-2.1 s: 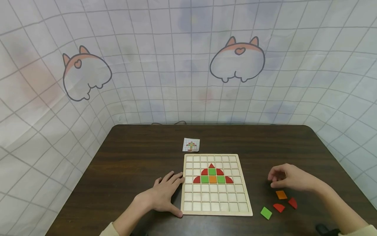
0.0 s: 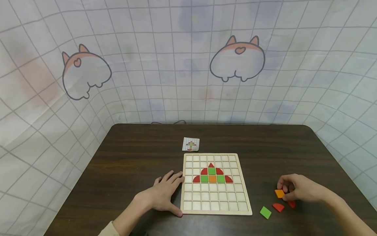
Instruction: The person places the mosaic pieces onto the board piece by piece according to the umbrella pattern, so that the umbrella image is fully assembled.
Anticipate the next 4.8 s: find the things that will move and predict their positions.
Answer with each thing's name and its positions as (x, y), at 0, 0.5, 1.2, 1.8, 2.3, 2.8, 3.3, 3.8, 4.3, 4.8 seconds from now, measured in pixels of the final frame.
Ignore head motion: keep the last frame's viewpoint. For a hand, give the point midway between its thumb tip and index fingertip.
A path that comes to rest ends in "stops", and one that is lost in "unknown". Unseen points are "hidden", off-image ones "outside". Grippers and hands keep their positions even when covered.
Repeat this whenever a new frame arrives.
green square tile: (266, 212) (266, 212) (266, 212) (261, 212) (261, 207) (261, 201) (252, 189) (240, 183) (231, 183) (223, 186)
right hand: (276, 191) (269, 191) (263, 202) (258, 205) (257, 202) (259, 197) (251, 187) (240, 181) (231, 181) (224, 184)

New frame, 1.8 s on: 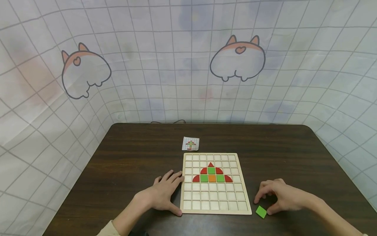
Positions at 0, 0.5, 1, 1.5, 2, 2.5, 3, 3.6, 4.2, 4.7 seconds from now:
green square tile: (261, 212) (260, 206) (260, 201) (252, 189) (240, 182) (231, 182) (223, 186) (215, 186) stops
right hand: (258, 204) (257, 202) (259, 197) (251, 187) (240, 180) (231, 181) (224, 183) (217, 184) stops

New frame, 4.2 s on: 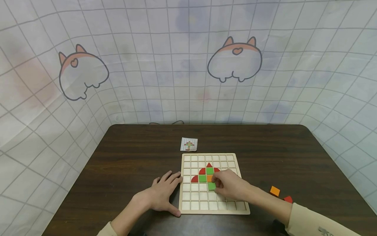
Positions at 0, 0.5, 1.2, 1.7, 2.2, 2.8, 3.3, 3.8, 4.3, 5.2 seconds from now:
orange square tile: (275, 191) (275, 191) (275, 191) (275, 191) (274, 191) (275, 191) (275, 190) (270, 185) (255, 179) (229, 184)
right hand: (213, 184) (214, 184) (241, 179) (259, 182) (269, 187) (274, 190) (273, 189) (268, 184) (253, 179) (229, 182)

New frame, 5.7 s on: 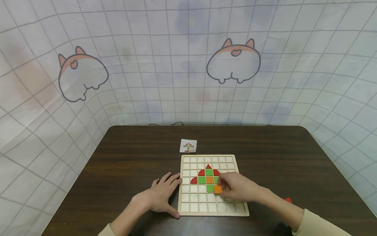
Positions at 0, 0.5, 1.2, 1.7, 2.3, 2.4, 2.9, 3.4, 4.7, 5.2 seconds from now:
orange square tile: (218, 189) (213, 195) (212, 197) (213, 191) stops
right hand: (218, 187) (213, 192) (214, 194) (227, 190) (248, 185) (251, 185) (271, 191) (285, 198) (281, 198) (280, 198)

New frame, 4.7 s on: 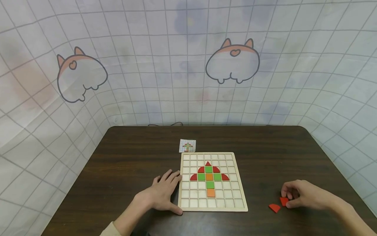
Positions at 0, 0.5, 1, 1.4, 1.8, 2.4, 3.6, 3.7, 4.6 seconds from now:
red quarter-circle tile: (285, 201) (284, 202) (277, 197) (271, 193) (255, 190) (236, 191) (212, 196) stops
right hand: (280, 198) (280, 199) (273, 195) (268, 191) (253, 188) (234, 189) (212, 192) (212, 192) (213, 189)

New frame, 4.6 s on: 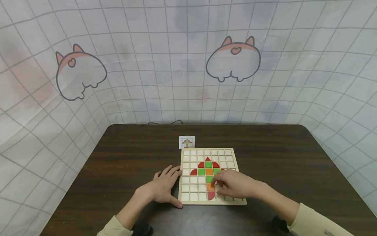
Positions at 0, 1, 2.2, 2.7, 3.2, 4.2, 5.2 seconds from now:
red quarter-circle tile: (274, 206) (274, 206) (274, 206) (274, 206) (269, 201) (261, 200) (258, 198)
right hand: (213, 187) (225, 186) (267, 200) (269, 203) (264, 197) (261, 196) (255, 194)

